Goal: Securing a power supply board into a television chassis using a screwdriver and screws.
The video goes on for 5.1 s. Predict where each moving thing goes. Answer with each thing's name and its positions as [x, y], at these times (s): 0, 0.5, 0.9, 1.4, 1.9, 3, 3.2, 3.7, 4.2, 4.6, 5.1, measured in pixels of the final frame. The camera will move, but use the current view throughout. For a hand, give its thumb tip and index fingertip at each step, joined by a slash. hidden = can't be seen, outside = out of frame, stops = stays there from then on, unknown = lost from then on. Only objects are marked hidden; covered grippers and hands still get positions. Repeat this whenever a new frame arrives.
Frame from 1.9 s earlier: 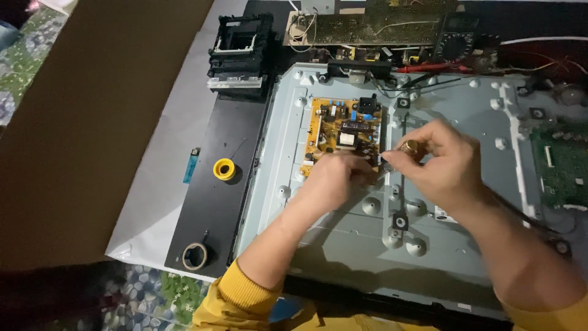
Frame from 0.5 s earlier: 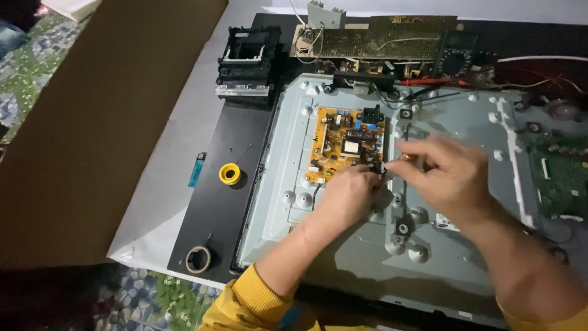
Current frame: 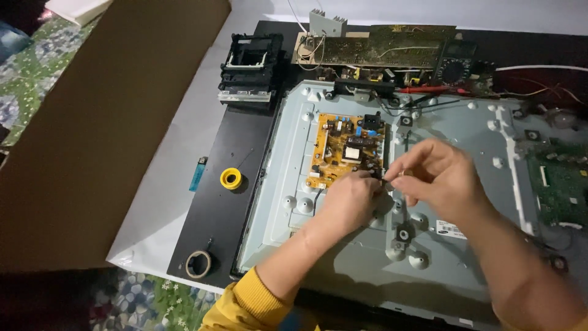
right hand: [394, 180]/[406, 172] [392, 178]/[401, 159] [389, 170]/[398, 157] [391, 181]/[401, 167] [402, 176]/[390, 163] [395, 169]/[384, 151] [397, 175]/[384, 164] [403, 176]/[388, 171] [388, 167]/[397, 159] [385, 173]/[381, 164] [399, 181]/[389, 170]

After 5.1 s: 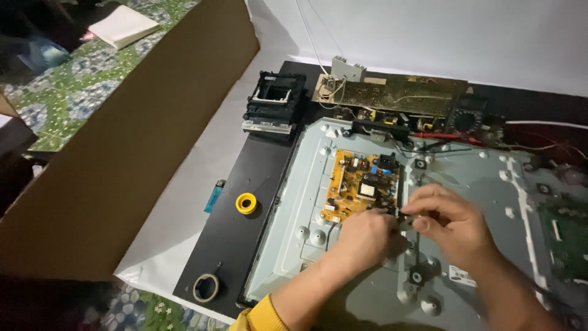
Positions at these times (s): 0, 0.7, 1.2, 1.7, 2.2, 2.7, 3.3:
screwdriver with gold-capped handle: [408, 221] [410, 222] [408, 224] [419, 210] [407, 207] [420, 209] [417, 218]
left hand: [402, 232]/[394, 237] [397, 240]/[387, 235] [392, 238]/[386, 232] [418, 240]/[397, 227] [402, 234]/[389, 228] [421, 234]/[412, 223] [433, 236]/[421, 223]
right hand: [415, 222]/[406, 211] [419, 224]/[402, 214] [406, 233]/[400, 215] [406, 210]/[421, 208] [416, 213]/[406, 196] [412, 218]/[419, 203] [419, 220]/[428, 209]

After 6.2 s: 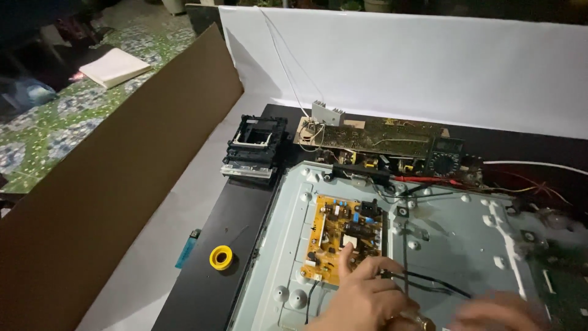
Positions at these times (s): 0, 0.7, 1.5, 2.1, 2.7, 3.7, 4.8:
screwdriver with gold-capped handle: [418, 320] [458, 238] [411, 224] [426, 198] [398, 274] [421, 183] [397, 190]
left hand: [422, 312]/[411, 313] [354, 224]/[357, 215] [346, 222]/[349, 216] [331, 203]/[333, 202] [326, 206]/[327, 201] [361, 200]/[367, 198] [367, 192]/[371, 187]
right hand: outside/[438, 313] [453, 246]/[442, 236] [407, 223]/[402, 215] [415, 205]/[414, 205] [396, 280]/[397, 277] [400, 183]/[403, 188] [382, 187]/[388, 194]

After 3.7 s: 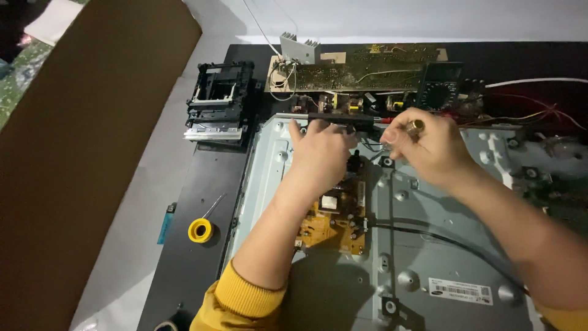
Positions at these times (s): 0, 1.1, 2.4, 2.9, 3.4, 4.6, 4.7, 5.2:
screwdriver with gold-capped handle: [408, 129] [380, 140] [387, 132] [380, 136] [373, 147] [379, 127] stops
left hand: [343, 153]/[349, 150] [346, 146]/[351, 139] [348, 148]/[359, 142] [353, 146]/[355, 146] [355, 147]/[355, 145] [365, 159]/[362, 157] [363, 162]/[360, 159] [369, 155]/[361, 153]
right hand: [384, 132]/[387, 138] [363, 139]/[371, 146] [366, 136]/[373, 133] [362, 134]/[370, 141] [360, 148]/[364, 154] [357, 128]/[368, 142] stops

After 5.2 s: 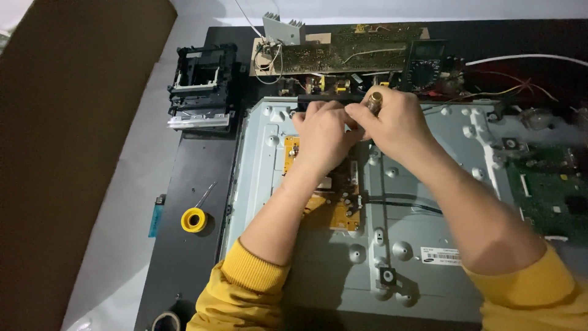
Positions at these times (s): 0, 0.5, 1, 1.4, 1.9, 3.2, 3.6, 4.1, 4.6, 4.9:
screwdriver with gold-capped handle: [372, 105] [375, 107] [377, 105] [371, 101] [371, 101] [366, 101] [367, 106] [364, 102] [357, 105] [354, 103]
left hand: [359, 133]/[351, 132] [358, 133]/[359, 127] [377, 130]/[354, 123] [368, 119]/[350, 122] [372, 122]/[359, 119] [372, 124]/[369, 116] [368, 124]/[364, 120] [377, 123]/[361, 108] [372, 125]/[363, 116] [359, 120]/[355, 106]
right hand: [350, 103]/[360, 119] [369, 116]/[363, 101] [368, 104]/[391, 109] [356, 105]/[383, 115] [364, 110]/[372, 100] [366, 111]/[371, 106] [367, 114]/[355, 95] [362, 105]/[369, 105] [365, 105]/[365, 105] [360, 112]/[351, 95]

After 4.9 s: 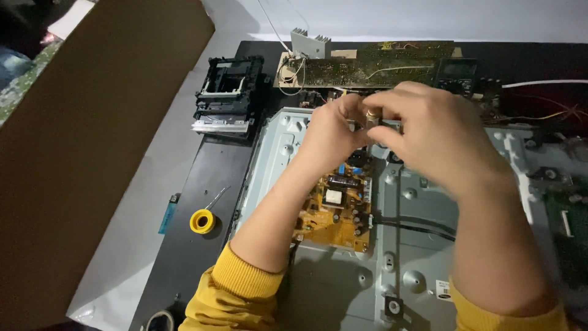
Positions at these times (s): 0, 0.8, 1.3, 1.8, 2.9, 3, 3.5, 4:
left hand: [376, 136]/[372, 122] [386, 138]/[372, 130] [383, 135]/[380, 122] [385, 137]/[381, 129] [388, 131]/[369, 129] [390, 130]/[375, 129] [391, 142]/[380, 130] [391, 135]/[381, 131]
right hand: [375, 128]/[368, 110] [379, 125]/[375, 112] [374, 117]/[390, 122] [383, 121]/[377, 110] [377, 118]/[379, 121] [378, 118]/[375, 118] [387, 118]/[376, 115] [384, 122]/[379, 117]

